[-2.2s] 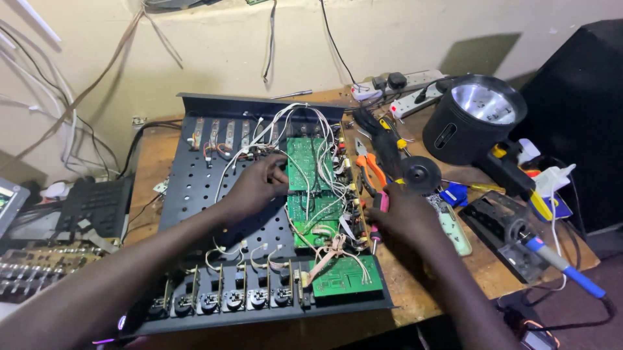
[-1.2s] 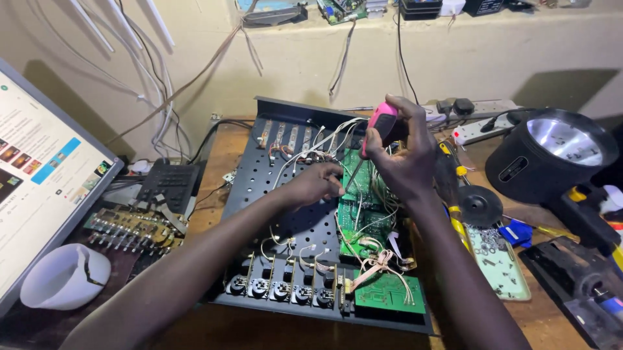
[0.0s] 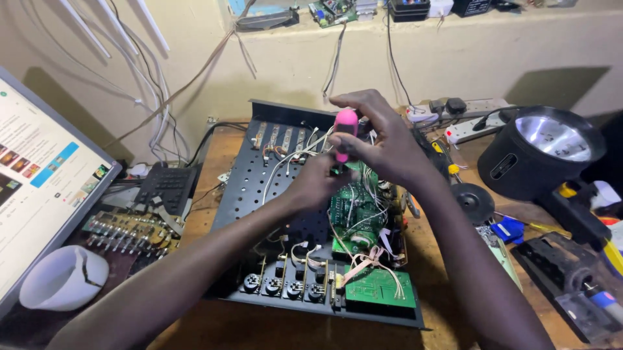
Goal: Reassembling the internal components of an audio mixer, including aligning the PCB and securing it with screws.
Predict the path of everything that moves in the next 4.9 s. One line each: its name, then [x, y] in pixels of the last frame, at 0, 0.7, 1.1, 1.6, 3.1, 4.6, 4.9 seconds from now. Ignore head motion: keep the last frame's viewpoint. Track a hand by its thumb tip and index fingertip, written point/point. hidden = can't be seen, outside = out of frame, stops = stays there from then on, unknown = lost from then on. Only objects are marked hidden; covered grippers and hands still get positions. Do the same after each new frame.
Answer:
pink and black screwdriver: [343, 151] [366, 142] [412, 146] [367, 181] [379, 187] [511, 224] [568, 248]
small green circuit board: [358, 179] [360, 175] [360, 175] [354, 172] [364, 167] [356, 175] [359, 177]
bundle of white wires: [316, 146] [316, 146] [316, 146] [362, 128] [363, 127] [364, 137] [364, 137]
left hand: [362, 174]/[362, 166] [330, 194]/[336, 182] [345, 188]/[339, 189] [335, 166]/[336, 173] [351, 158]/[352, 143] [336, 187]/[334, 179] [344, 189]/[335, 195]
right hand: [331, 144]/[333, 102] [349, 116]/[362, 79] [396, 108]/[408, 81] [352, 207]/[351, 162] [359, 195]/[368, 172] [484, 224]/[483, 210] [592, 199]/[604, 198]

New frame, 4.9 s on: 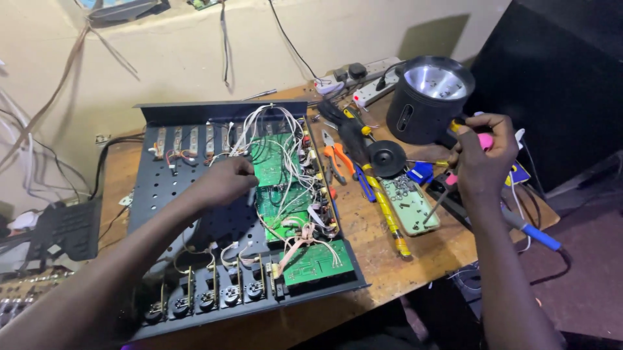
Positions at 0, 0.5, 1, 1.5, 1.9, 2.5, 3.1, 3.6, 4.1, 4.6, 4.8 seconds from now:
pink and black screwdriver: [455, 176] [451, 173] [396, 134] [308, 106] [274, 91] [264, 79] [282, 101] [267, 114] [268, 127] [241, 139] [242, 143]
small green circuit board: [274, 161] [278, 162] [278, 162] [278, 162] [278, 162] [278, 162] [278, 162] [278, 162] [284, 150] [281, 154] [280, 158]
bundle of white wires: [269, 117] [269, 117] [269, 117] [269, 117] [269, 117] [269, 117] [269, 117] [269, 117] [257, 116] [240, 116] [232, 117]
left hand: [258, 178]/[250, 186] [278, 165]/[274, 160] [364, 198]/[354, 182] [268, 167]/[272, 145] [227, 156]/[224, 135] [187, 132]/[169, 118] [192, 135]/[178, 115] [236, 187]/[249, 181] [234, 174]/[262, 156] [226, 163]/[261, 153] [225, 164]/[262, 154]
right hand: [462, 129]/[469, 126] [466, 124]/[474, 120] [415, 68]/[431, 59] [336, 30]/[349, 24] [300, 13]/[312, 8] [288, 42]/[302, 40] [291, 77]/[313, 78] [273, 89]/[292, 70] [270, 105]/[292, 76] [239, 128]/[252, 90] [240, 132]/[254, 92]

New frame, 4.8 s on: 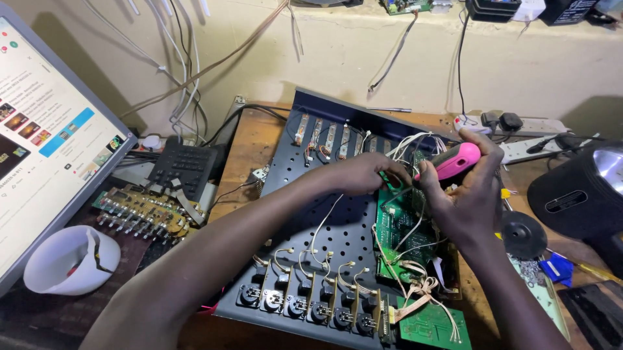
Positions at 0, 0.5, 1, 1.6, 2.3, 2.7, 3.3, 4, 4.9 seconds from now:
pink and black screwdriver: [422, 178] [431, 164] [421, 173] [417, 173] [422, 171] [425, 174] [430, 179] stops
left hand: [372, 180]/[412, 185] [388, 208]/[402, 189] [398, 205]/[397, 193] [381, 193]/[391, 191] [412, 188]/[409, 159] [412, 204]/[403, 184] [414, 212]/[415, 188] [411, 203]/[406, 192] [404, 195]/[409, 196]
right hand: [426, 166]/[465, 134] [409, 160]/[457, 133] [418, 168]/[433, 129] [422, 172]/[435, 146] [415, 162]/[423, 119] [423, 137]/[459, 159] [432, 147]/[470, 159] [437, 144]/[436, 164] [447, 168]/[440, 147]

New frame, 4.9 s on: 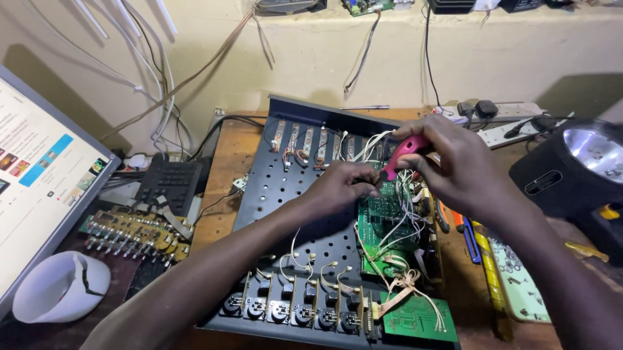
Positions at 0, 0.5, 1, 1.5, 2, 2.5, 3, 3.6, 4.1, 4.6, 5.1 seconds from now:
pink and black screwdriver: [391, 170] [446, 162] [615, 259] outside outside outside outside outside outside outside outside
left hand: [376, 190]/[380, 190] [419, 189]/[416, 183] [503, 269]/[512, 260] [513, 290]/[518, 282] [548, 289]/[545, 281] [523, 275]/[515, 277] [511, 268]/[519, 268] [533, 303]/[541, 293] [562, 301]/[556, 295] [555, 288]/[556, 285] [560, 281]/[560, 279]
right hand: [406, 161]/[398, 141] [446, 162]/[468, 97] [607, 243]/outside [617, 264]/outside outside outside outside outside outside outside outside

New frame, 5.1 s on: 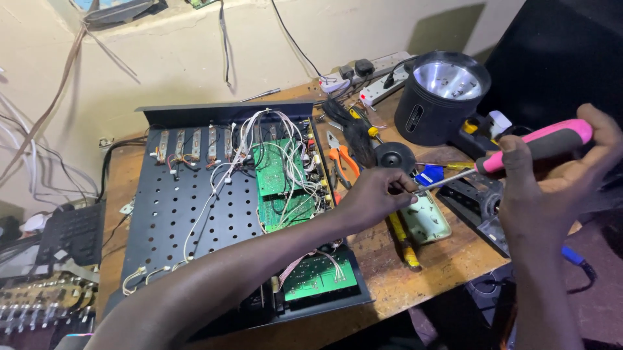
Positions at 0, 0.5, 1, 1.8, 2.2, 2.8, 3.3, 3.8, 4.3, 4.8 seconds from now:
pink and black screwdriver: [494, 163] [459, 138] [325, 66] [308, 43] [319, 51] [248, 81] [242, 63] [234, 54] [264, 43] [243, 79]
small green circuit board: [277, 169] [277, 169] [277, 169] [272, 166] [290, 150] [289, 150] [272, 153] [261, 158] [261, 162] [260, 167]
bundle of white wires: [267, 122] [267, 122] [262, 123] [263, 118] [271, 121] [258, 131] [248, 126] [243, 123] [248, 132] [247, 138]
left hand: [416, 199]/[415, 197] [376, 184]/[380, 170] [242, 133]/[249, 116] [248, 161]/[253, 137] [270, 126]/[275, 113] [238, 136]/[277, 114] [245, 140]/[270, 115] [223, 154]/[234, 103] [239, 159]/[244, 140] [246, 173]/[239, 147]
right hand: [507, 135]/[582, 113] [479, 116]/[534, 82] [337, 34]/outside [317, 15]/outside [324, 20]/outside [246, 63]/[268, 23] [245, 38]/[265, 2] [238, 31]/outside [274, 17]/outside [234, 56]/[256, 26]

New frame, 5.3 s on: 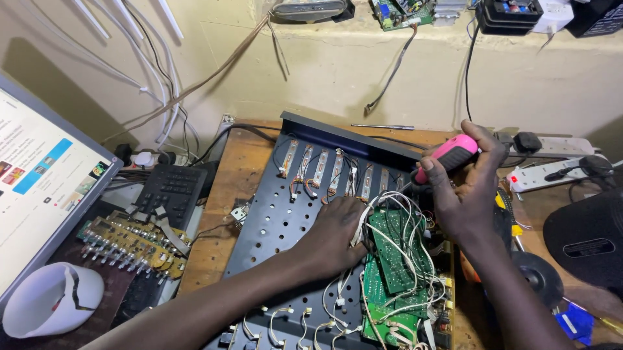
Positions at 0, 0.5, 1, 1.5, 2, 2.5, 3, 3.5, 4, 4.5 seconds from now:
pink and black screwdriver: [423, 173] [417, 176] [419, 172] [420, 177] [422, 183] [413, 178] [418, 179] [421, 174] [453, 161] [447, 182]
bundle of white wires: [387, 204] [388, 203] [387, 203] [387, 206] [383, 209] [384, 209] [385, 204] [388, 198] [395, 192] [397, 194]
left hand: [368, 248]/[364, 201] [366, 257]/[364, 213] [367, 260]/[364, 197] [369, 262]/[374, 215] [364, 266]/[365, 205] [364, 264]/[364, 209] [356, 270]/[374, 219] [352, 219]/[379, 199] [361, 210]/[371, 197] [366, 212]/[375, 199]
right hand: [429, 160]/[464, 128] [447, 168]/[454, 134] [420, 166]/[425, 147] [414, 162]/[432, 151] [419, 196]/[427, 156] [419, 185]/[414, 170] [445, 184]/[422, 164] [436, 186]/[427, 155] [479, 166]/[483, 141] [436, 183]/[423, 174]

